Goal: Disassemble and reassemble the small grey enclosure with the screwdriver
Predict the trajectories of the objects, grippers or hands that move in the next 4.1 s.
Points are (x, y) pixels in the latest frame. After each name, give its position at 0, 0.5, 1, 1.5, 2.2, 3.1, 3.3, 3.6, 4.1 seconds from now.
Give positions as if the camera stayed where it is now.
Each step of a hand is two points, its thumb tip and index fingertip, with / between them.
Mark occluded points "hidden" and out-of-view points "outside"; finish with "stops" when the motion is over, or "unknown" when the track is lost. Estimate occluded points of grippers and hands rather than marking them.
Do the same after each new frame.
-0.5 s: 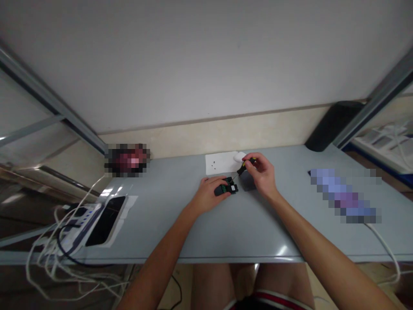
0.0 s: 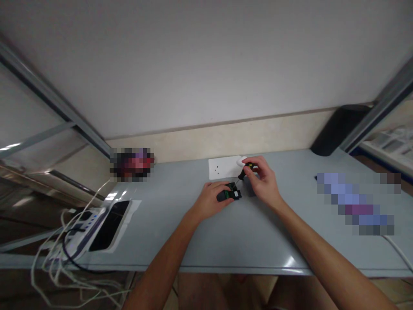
right hand: (245, 168)/(242, 164) (245, 169)/(245, 170) (246, 170)/(243, 166) (240, 174)/(241, 163) (240, 177)/(237, 167) stops

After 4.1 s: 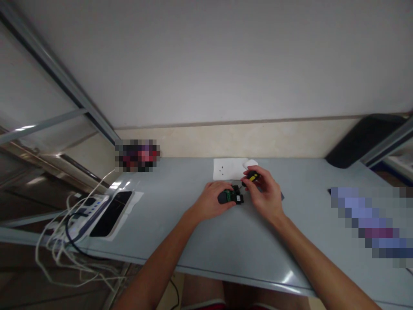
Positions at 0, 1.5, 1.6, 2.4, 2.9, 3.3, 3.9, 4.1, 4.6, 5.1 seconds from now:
left hand: (235, 204)/(234, 190) (234, 205)/(234, 190) (234, 205)/(233, 190) (233, 204)/(234, 191) (234, 204)/(234, 192) (234, 203)/(234, 192) (233, 203)/(233, 192) (234, 203)/(234, 192) (233, 203)/(233, 192) (198, 175)/(197, 186)

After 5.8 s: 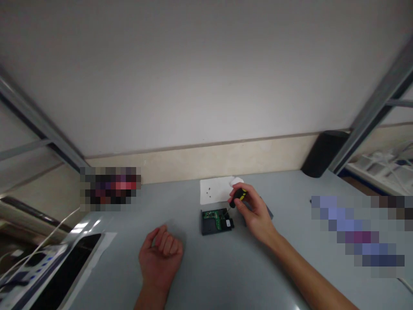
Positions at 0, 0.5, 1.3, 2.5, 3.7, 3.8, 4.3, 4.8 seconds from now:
black and yellow screwdriver: (237, 197) (237, 199) (225, 197) (235, 191) (231, 194) stops
left hand: (161, 228)/(155, 246) (187, 200)/(185, 212) (225, 225)/(227, 213) (227, 228)/(224, 222) (227, 231)/(224, 221) (227, 231)/(223, 221) (228, 231)/(223, 223) (228, 232)/(224, 218)
right hand: (235, 199)/(233, 189) (233, 201)/(232, 191) (226, 189)/(219, 187) (236, 186)/(232, 183) (233, 189)/(229, 184) (234, 189)/(229, 187) (229, 194)/(231, 195) (231, 192)/(226, 185)

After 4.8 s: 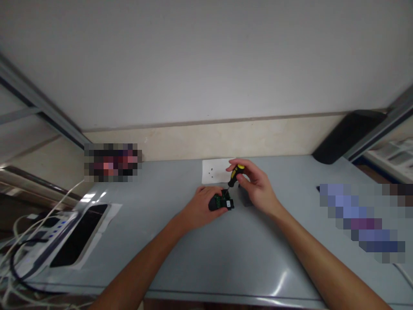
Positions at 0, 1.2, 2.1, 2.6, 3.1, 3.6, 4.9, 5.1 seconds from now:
right hand: (234, 174)/(229, 166) (239, 169)/(231, 164) (237, 173)/(237, 175) (232, 176)/(232, 171) (237, 172)/(231, 167) (243, 168)/(237, 173) (234, 176)/(237, 174) (236, 175)/(235, 172)

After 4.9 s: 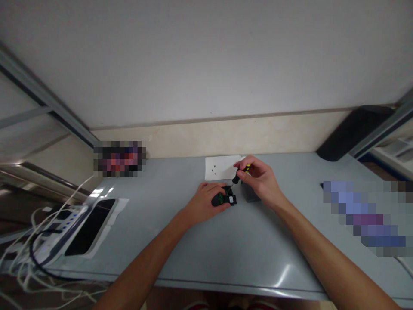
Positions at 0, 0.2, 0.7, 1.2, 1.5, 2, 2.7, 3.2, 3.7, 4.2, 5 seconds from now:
left hand: (230, 205)/(226, 198) (230, 205)/(226, 198) (229, 205)/(224, 198) (229, 206)/(225, 199) (229, 206)/(225, 198) (229, 206)/(224, 199) (229, 206)/(225, 198) (229, 206)/(225, 198) (228, 206)/(226, 195) (229, 207)/(228, 189) (227, 205)/(228, 189)
right hand: (237, 171)/(239, 170) (239, 171)/(237, 168) (242, 166)/(240, 167) (237, 171)/(239, 170) (237, 172)/(237, 173) (236, 172)/(236, 169) (239, 169)/(240, 169) (241, 166)/(238, 160) (235, 171)/(235, 164) (232, 174)/(235, 165) (230, 176)/(231, 168)

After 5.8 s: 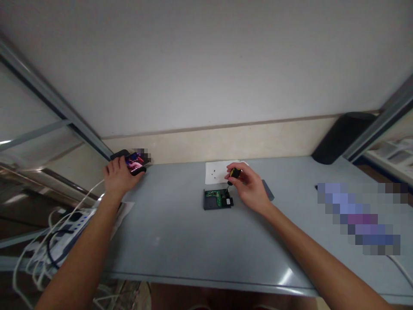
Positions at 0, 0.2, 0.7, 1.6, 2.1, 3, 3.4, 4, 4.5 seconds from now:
left hand: (142, 169)/(122, 156) (138, 168)/(123, 157) (135, 170)/(123, 155) (144, 170)/(140, 159) (144, 169)/(140, 158) (183, 180)/(185, 169) (223, 206)/(226, 194) (222, 208)/(220, 202) (154, 168)/(147, 161)

